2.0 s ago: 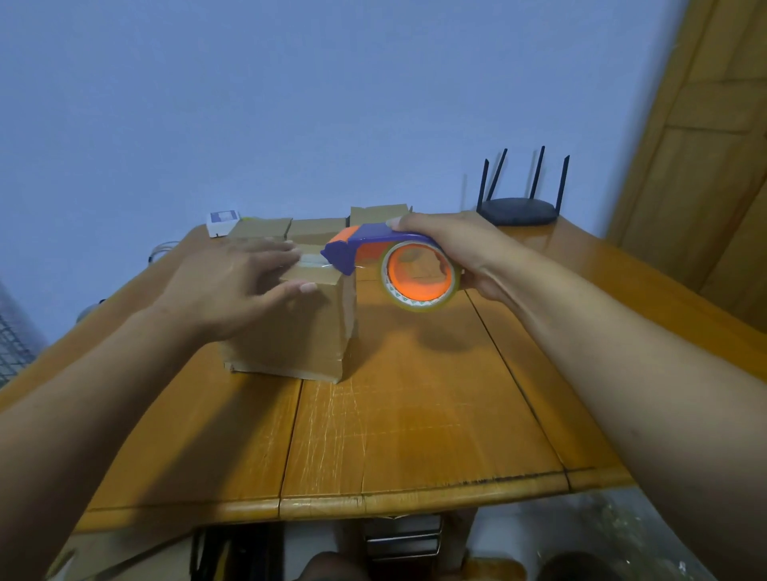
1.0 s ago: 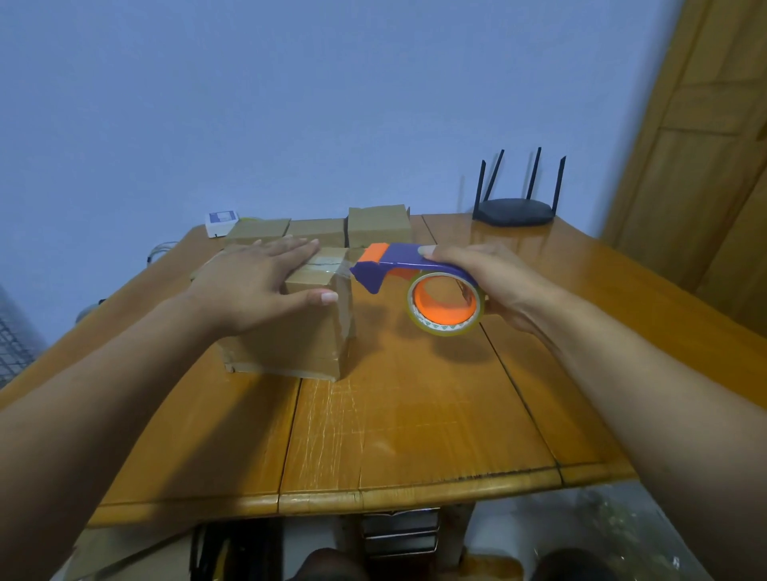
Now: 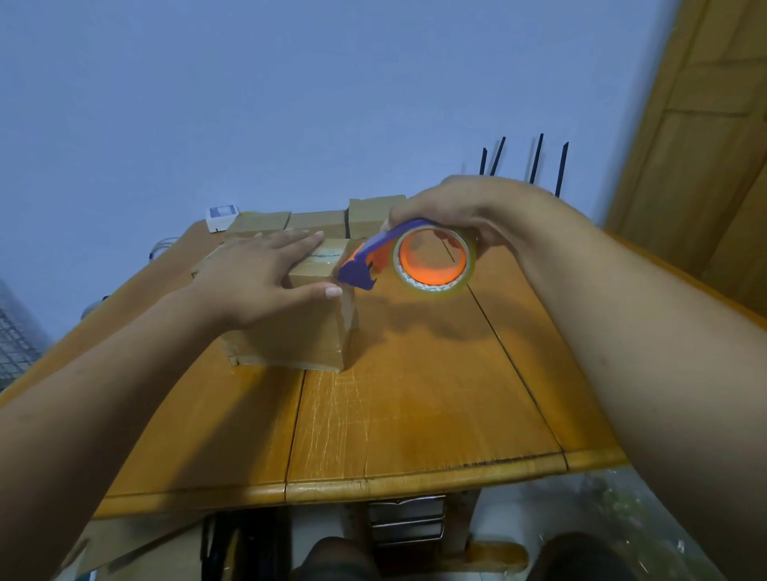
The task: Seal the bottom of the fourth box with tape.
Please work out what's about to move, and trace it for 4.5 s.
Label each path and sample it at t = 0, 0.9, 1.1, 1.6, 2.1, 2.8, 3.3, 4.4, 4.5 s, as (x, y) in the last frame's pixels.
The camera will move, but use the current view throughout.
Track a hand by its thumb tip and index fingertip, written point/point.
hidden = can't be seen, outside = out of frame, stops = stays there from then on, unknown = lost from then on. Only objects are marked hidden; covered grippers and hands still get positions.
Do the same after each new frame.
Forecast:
orange and purple tape dispenser: (411, 255) (400, 285) (392, 299) (414, 315) stops
large taped cardboard box: (289, 308) (287, 306) (283, 307) (278, 313) (281, 304) (255, 312) (327, 261) (469, 209) (467, 212)
left hand: (336, 283)/(325, 230) (342, 275)/(316, 228) (339, 278)/(308, 219) (318, 249)/(318, 240) (245, 245)/(218, 256) (141, 305)/(192, 309) (262, 280)/(218, 240) (444, 225)/(425, 224) (442, 227)/(429, 223)
right hand: (384, 227)/(408, 237) (381, 281)/(408, 283) (375, 305)/(398, 304) (337, 246)/(352, 241) (326, 256)/(320, 273) (305, 278)/(312, 280) (383, 281)/(394, 254) (510, 208)/(511, 201) (505, 210)/(507, 205)

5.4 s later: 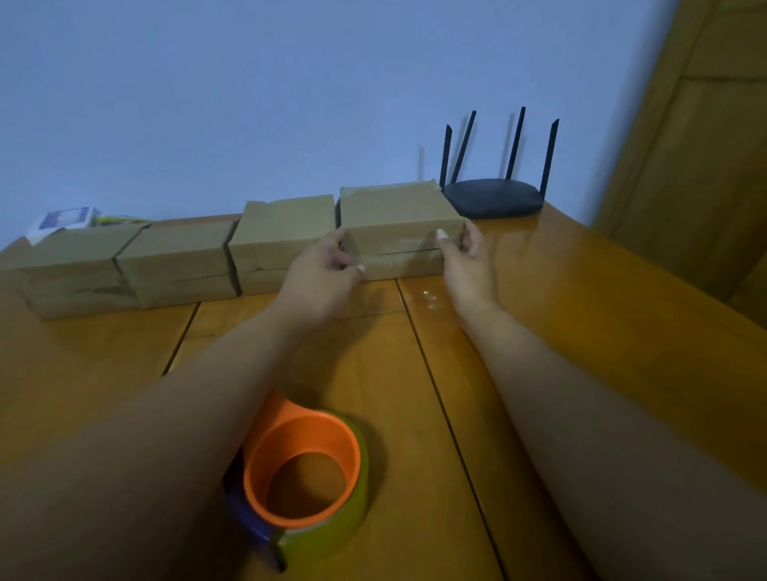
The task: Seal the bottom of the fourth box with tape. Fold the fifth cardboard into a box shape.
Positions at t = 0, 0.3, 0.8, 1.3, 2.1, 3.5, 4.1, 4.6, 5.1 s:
large taped cardboard box: (398, 230) (394, 235) (394, 235) (394, 235) (394, 235) (503, 236) (740, 342) outside outside
left hand: (362, 263)/(358, 239) (355, 205)/(368, 215) (269, 347)/(305, 323) unknown
right hand: (438, 229)/(452, 216) (445, 221)/(454, 199) (370, 298)/(361, 280) unknown

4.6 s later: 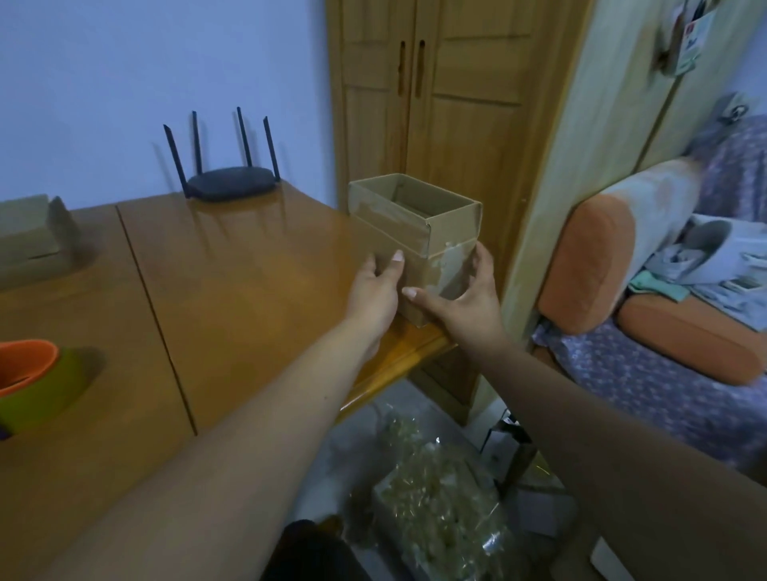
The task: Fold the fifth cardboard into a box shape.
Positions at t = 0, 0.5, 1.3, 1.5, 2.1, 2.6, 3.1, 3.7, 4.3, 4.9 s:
medium cardboard box: (34, 240) (34, 240) (34, 240) (34, 240) (27, 240) (41, 234) (38, 224) (86, 191) (316, 265) (352, 257)
left hand: (398, 246)/(377, 249) (393, 265)/(368, 247) outside outside outside outside outside outside (277, 285)/(250, 249) (348, 300)/(307, 268)
right hand: (401, 288)/(467, 237) (448, 265)/(494, 238) (53, 246)/(73, 244) (13, 241)/(57, 237) (34, 214)/(54, 233) (28, 227)/(75, 227) (44, 233)/(73, 225) (38, 239)/(105, 188) (293, 320)/(358, 248) (343, 314)/(391, 264)

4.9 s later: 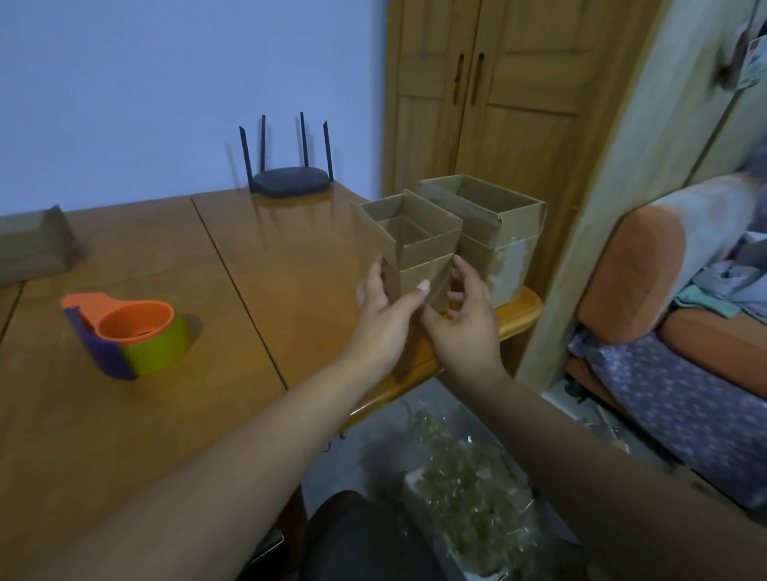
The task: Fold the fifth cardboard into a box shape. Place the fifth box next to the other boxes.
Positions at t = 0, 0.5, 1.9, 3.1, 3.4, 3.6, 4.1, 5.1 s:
medium cardboard box: (407, 252) (435, 252) stops
small cardboard box: (36, 244) (36, 244) (8, 248) (101, 249) (115, 253) (118, 255) (151, 229) (358, 287)
left hand: (423, 282)/(381, 255) (436, 281)/(402, 254) outside (18, 238)/(14, 213) (46, 283)/(58, 229) (63, 291)/(71, 237) (86, 233)/(22, 192) (345, 318)/(296, 276)
right hand: (414, 296)/(458, 254) (445, 283)/(475, 257) (17, 229)/(64, 217) (159, 290)/(128, 215) (182, 287)/(133, 218) (197, 284)/(148, 221) (205, 281)/(196, 208) (353, 351)/(414, 289)

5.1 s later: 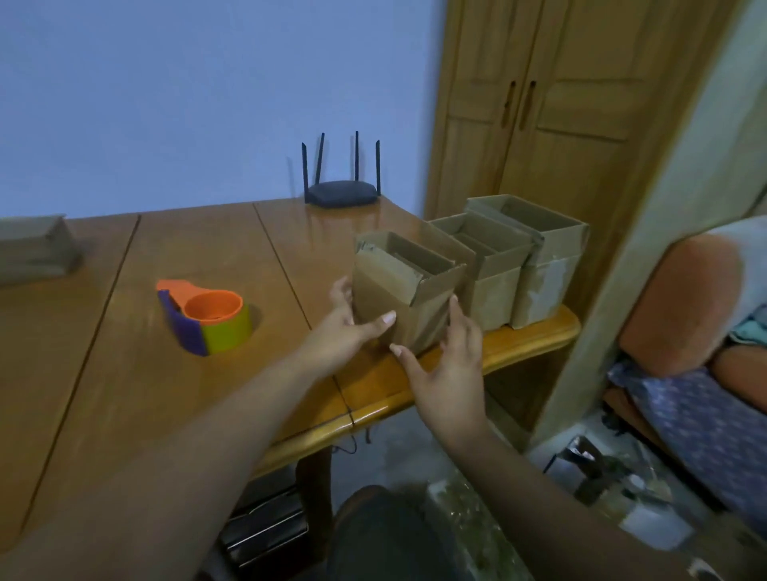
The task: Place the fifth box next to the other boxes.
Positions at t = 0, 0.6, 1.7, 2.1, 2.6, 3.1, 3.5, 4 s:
small cardboard box: (405, 291) (427, 291) hidden hidden hidden hidden (426, 290) (426, 290)
small cardboard box: (36, 248) (36, 248) (36, 248) (30, 249) (2, 231) (111, 230) (270, 272) (343, 290)
left hand: (391, 318)/(349, 278) (397, 304)/(373, 278) outside outside outside (20, 276)/(8, 238) (216, 281)/(209, 253) (315, 293)/(280, 265)
right hand: (396, 348)/(457, 297) (416, 351)/(472, 303) outside/(8, 237) (10, 222)/(88, 226) outside/(36, 211) (121, 248)/(154, 214) (283, 307)/(328, 249) (327, 358)/(390, 300)

